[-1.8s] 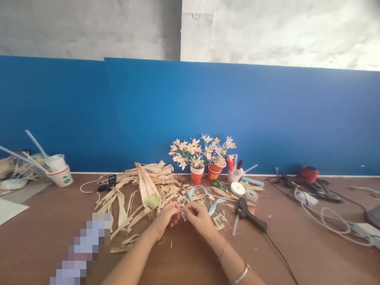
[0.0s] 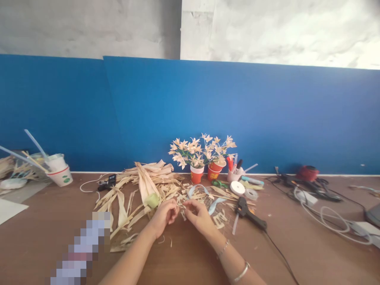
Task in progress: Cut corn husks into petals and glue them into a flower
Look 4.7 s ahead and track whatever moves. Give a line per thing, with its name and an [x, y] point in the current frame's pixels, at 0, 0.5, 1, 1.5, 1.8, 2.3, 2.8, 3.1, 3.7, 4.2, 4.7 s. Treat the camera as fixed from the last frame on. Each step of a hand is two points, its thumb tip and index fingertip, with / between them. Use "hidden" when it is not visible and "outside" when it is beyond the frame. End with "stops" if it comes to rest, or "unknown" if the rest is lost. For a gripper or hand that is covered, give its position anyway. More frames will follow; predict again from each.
left hand: [177, 207]/[174, 210] [178, 208]/[176, 211] [178, 209]/[176, 213] [177, 205]/[178, 205] [179, 208]/[186, 202] [180, 208]/[184, 210] [181, 209]/[184, 211] [180, 208]/[183, 210] [181, 207]/[183, 210] [180, 206]/[182, 210] [182, 209]/[184, 207]
right hand: [185, 211]/[182, 206] [186, 212]/[181, 211] [186, 214]/[181, 215] [185, 207]/[185, 212] stops

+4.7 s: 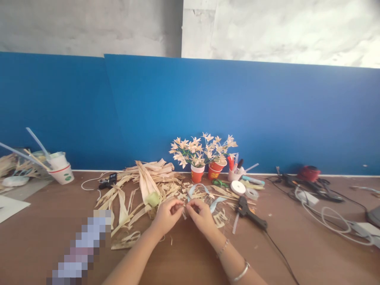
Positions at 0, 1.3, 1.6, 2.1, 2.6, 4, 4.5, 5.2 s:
left hand: [182, 207]/[184, 206] [179, 205]/[181, 205] [180, 202]/[182, 207] [182, 211]/[183, 215] [182, 207]/[185, 209] [182, 208]/[183, 211] stops

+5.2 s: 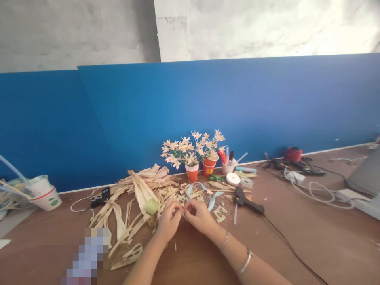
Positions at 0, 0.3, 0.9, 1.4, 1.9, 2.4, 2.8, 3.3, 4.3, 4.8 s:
left hand: [179, 209]/[181, 214] [175, 208]/[179, 213] [172, 200]/[176, 202] [171, 200]/[174, 203] [169, 200]/[172, 204] [180, 208]/[184, 206] [180, 207]/[182, 210] [181, 205]/[183, 206] [180, 208]/[183, 211] [180, 208]/[182, 212]
right hand: [186, 212]/[185, 213] [187, 212]/[185, 213] [187, 208]/[185, 209] [189, 207]/[187, 208] [189, 207]/[187, 208] [187, 209]/[185, 211] [187, 207]/[186, 209] [185, 211]/[183, 213] [183, 203]/[186, 209] [183, 206]/[186, 203]

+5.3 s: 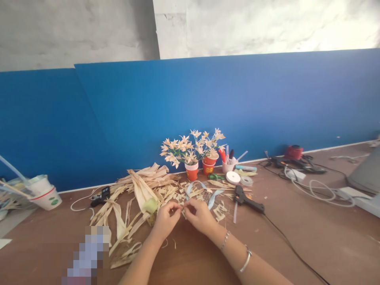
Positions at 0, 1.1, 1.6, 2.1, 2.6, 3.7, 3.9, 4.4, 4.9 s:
left hand: [179, 209]/[182, 211] [181, 208]/[182, 212] [179, 203]/[181, 208] [176, 201]/[175, 206] [176, 201]/[172, 205] [172, 201]/[173, 202] [181, 207]/[180, 198] [181, 203]/[181, 207] [178, 201]/[180, 196]
right hand: [187, 210]/[184, 212] [182, 204]/[184, 211] [185, 203]/[185, 206] [187, 203]/[186, 203] [190, 203]/[188, 201] [192, 199]/[192, 196] [190, 199]/[190, 197] [188, 200]/[189, 199] [184, 201]/[183, 202]

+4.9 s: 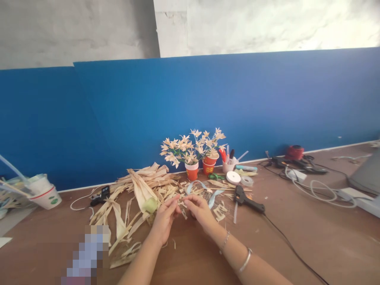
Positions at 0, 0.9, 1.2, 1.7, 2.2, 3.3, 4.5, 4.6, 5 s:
small corn husk strip: [182, 202] [183, 203] [185, 203] [184, 204] [186, 205] [188, 204] [187, 200] [188, 201] [190, 203]
black hot glue gun: [242, 197] [242, 197] [242, 197] [242, 197] [242, 197] hidden [221, 199] [215, 202] [201, 190]
left hand: [178, 201]/[180, 196] [183, 204]/[184, 196] [186, 205]/[189, 207] [186, 206]/[187, 214] [188, 207]/[187, 212] [188, 204]/[189, 207] [189, 203]/[190, 208] stops
right hand: [184, 201]/[183, 202] [184, 200]/[185, 207] [184, 200]/[187, 207] [184, 202]/[185, 209] [185, 200]/[188, 204] unknown

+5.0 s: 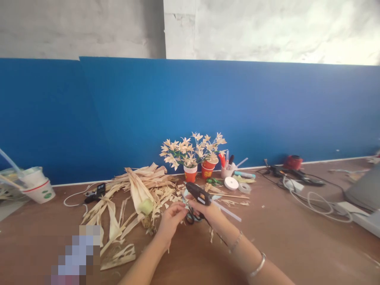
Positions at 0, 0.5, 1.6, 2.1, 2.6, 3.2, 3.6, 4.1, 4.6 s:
small corn husk strip: [186, 207] [187, 209] [179, 203] stops
black hot glue gun: [199, 196] [200, 196] [201, 198] [193, 210] stops
left hand: [187, 209]/[187, 215] [187, 211]/[188, 211] [177, 204]/[178, 206] stops
right hand: [190, 202]/[188, 199] [188, 199]/[192, 202] [191, 201]/[194, 202] [187, 212]/[191, 215] stops

